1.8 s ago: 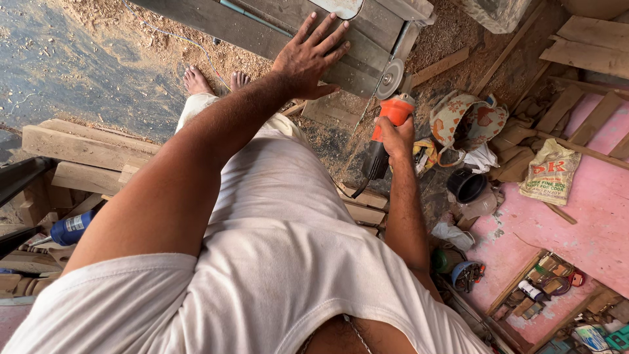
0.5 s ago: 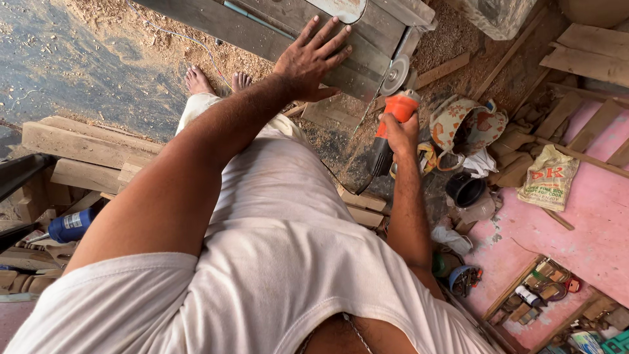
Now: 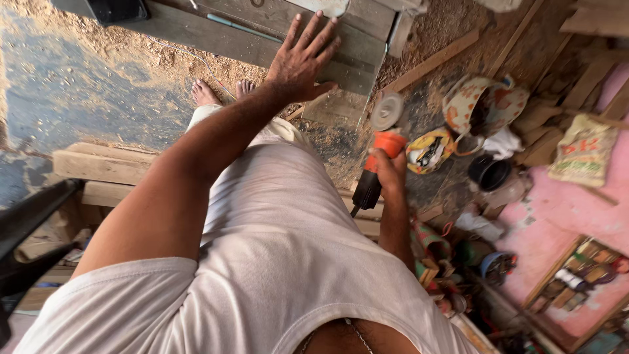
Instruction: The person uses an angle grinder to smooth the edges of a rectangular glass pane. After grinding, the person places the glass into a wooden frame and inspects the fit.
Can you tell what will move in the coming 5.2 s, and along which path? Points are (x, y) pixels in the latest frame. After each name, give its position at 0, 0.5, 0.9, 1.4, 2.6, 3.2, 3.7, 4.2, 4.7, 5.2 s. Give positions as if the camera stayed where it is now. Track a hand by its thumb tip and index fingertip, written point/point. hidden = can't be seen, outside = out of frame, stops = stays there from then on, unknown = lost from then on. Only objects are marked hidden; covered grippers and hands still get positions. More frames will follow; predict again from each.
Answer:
orange and black angle grinder: (385, 150) (420, 149) (409, 138) (329, 38) (318, 42) (312, 34) (314, 33) (331, 37) stops
rectangular glass pane: (344, 75) (344, 75) (344, 75) (344, 75) (467, 143) (499, 153) (547, 149) (481, 106) (420, 84) (405, 78)
left hand: (339, 88)/(341, 37) (389, 189)/(388, 180) (363, 183)/(373, 121) (295, 101)/(286, 58) (278, 79)/(279, 48) (269, 63)/(284, 22) (274, 65)/(286, 18) (350, 103)/(355, 62) (370, 125)/(384, 104) (366, 114)/(378, 89)
right hand: (376, 149)/(383, 142) (420, 146)/(406, 145) (408, 133)/(395, 127) (378, 109)/(387, 106) (443, 177)/(451, 174) (466, 191)/(475, 186) (496, 192)/(510, 190) (461, 177)/(469, 167) (450, 162)/(473, 154) (472, 136)/(482, 128)

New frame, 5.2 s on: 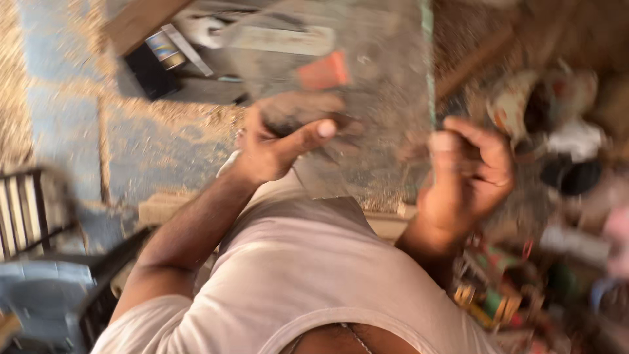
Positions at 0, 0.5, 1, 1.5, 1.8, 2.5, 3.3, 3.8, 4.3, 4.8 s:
rectangular glass pane: (334, 93) (175, 93) outside outside outside outside outside outside outside outside
left hand: (326, 131)/(337, 107) (190, 117)/(201, 90) outside outside unknown
right hand: (444, 134)/(456, 124) (358, 73)/(303, 83) (62, 133)/(57, 129) outside outside outside outside outside outside outside

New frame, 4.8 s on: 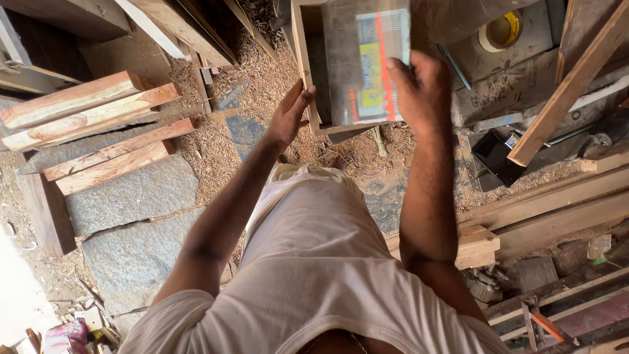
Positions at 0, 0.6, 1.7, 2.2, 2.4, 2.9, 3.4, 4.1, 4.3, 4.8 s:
rectangular glass pane: (367, 61) (350, 63) (355, 68) (349, 72) (352, 70) (352, 78) (356, 66) (352, 63) (352, 63) (347, 64)
left hand: (310, 90)/(298, 80) (314, 90)/(297, 68) (317, 100)/(300, 79) (316, 100)/(298, 76) (316, 99)/(298, 77) (332, 117)/(326, 132) (333, 99)/(338, 112) (333, 98)/(337, 102) (335, 96)/(340, 98) (324, 110)/(298, 89)
right hand: (387, 62)/(389, 69) (371, 64)/(375, 71) (362, 77)/(360, 83) (363, 81)/(362, 83) (371, 81)/(372, 87) (392, 84)/(379, 83) (414, 100)/(401, 98) (396, 88)/(389, 87) (384, 99)/(405, 79) (365, 88)/(357, 73)

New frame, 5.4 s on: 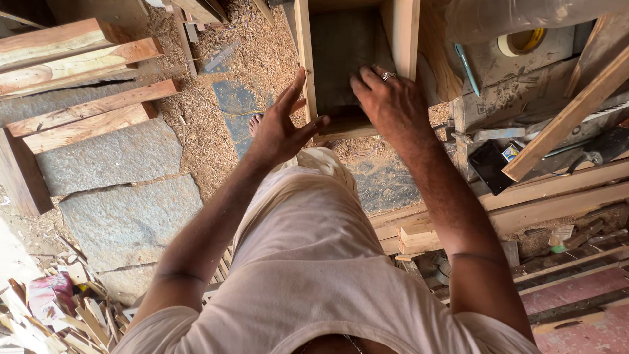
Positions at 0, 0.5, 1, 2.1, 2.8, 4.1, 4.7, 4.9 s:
rectangular glass pane: (349, 59) (343, 66) (343, 66) (343, 66) (343, 66) (370, 43) (418, 79) (427, 92)
wooden box frame with orange trim: (357, 59) (359, 66) (359, 72) (349, 66) (349, 66) (413, 70) (423, 82) (430, 96)
left hand: (327, 122)/(300, 66) (324, 125)/(297, 70) (323, 129)/(299, 75) (273, 111)/(268, 102) (270, 113)/(265, 96) (381, 141)/(365, 78) (358, 275)/(285, 219) (247, 211)/(189, 146)
right hand: (363, 92)/(357, 76) (368, 96)/(373, 62) (442, 90)/(446, 79) (470, 131)/(458, 122) (454, 145)/(452, 127) (399, 70)/(376, 50) (415, 102)/(381, 81) (433, 112)/(399, 88)

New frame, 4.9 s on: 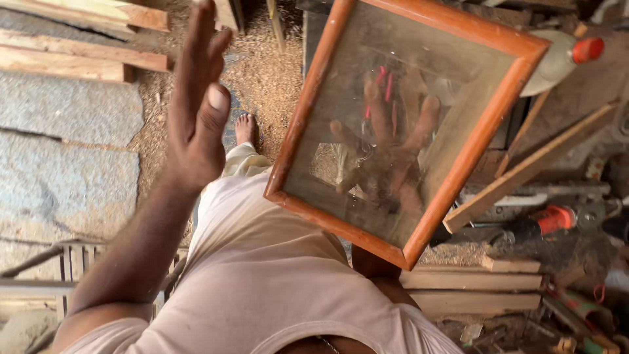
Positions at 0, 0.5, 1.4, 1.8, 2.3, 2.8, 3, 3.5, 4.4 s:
rectangular glass pane: (401, 122) (376, 116) (329, 105) (330, 105) (346, 100) (369, 94) (370, 92) (362, 100) (362, 105)
wooden box frame with orange trim: (403, 124) (386, 123) (337, 96) (330, 111) (338, 108) (357, 105) (365, 102) (362, 102) (361, 108)
left hand: (227, 105)/(197, 25) (342, 136)/(345, 82) (304, 80)/(332, 95) (295, 64)/(325, 94) (301, 52)/(333, 90) (391, 120)/(395, 48) (347, 65)/(331, 16) (320, 72)/(330, 43) (374, 146)/(380, 85)
right hand: (403, 134)/(380, 109) (398, 126)/(377, 100) (307, 123)/(315, 100) (292, 129)/(316, 93) (294, 113)/(327, 80) (410, 117)/(395, 74) (410, 105)/(397, 60) (393, 99)/(386, 60) (377, 102)/(361, 67)

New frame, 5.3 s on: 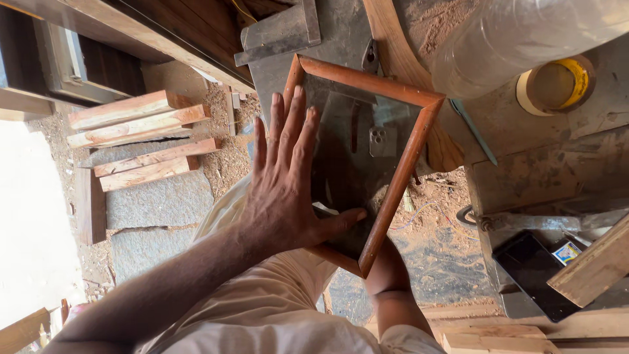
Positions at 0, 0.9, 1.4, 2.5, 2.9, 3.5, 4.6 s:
rectangular glass pane: (344, 159) (336, 164) (331, 170) (431, 278) outside (275, 248) (245, 268)
wooden box frame with orange trim: (344, 162) (340, 170) (331, 177) (316, 129) (329, 110) (310, 247) (310, 247)
left hand: (358, 216)/(308, 112) (351, 206)/(348, 147) (309, 281)/(326, 260) (344, 218)/(340, 186) (348, 198)/(335, 158) (265, 279)/(284, 261) (238, 322)/(243, 291)
right hand: (364, 134)/(331, 101) (369, 147)/(329, 113) (368, 152)/(328, 119) (438, 317)/(431, 239) outside (370, 297)/(367, 254) (519, 243)/(530, 216)

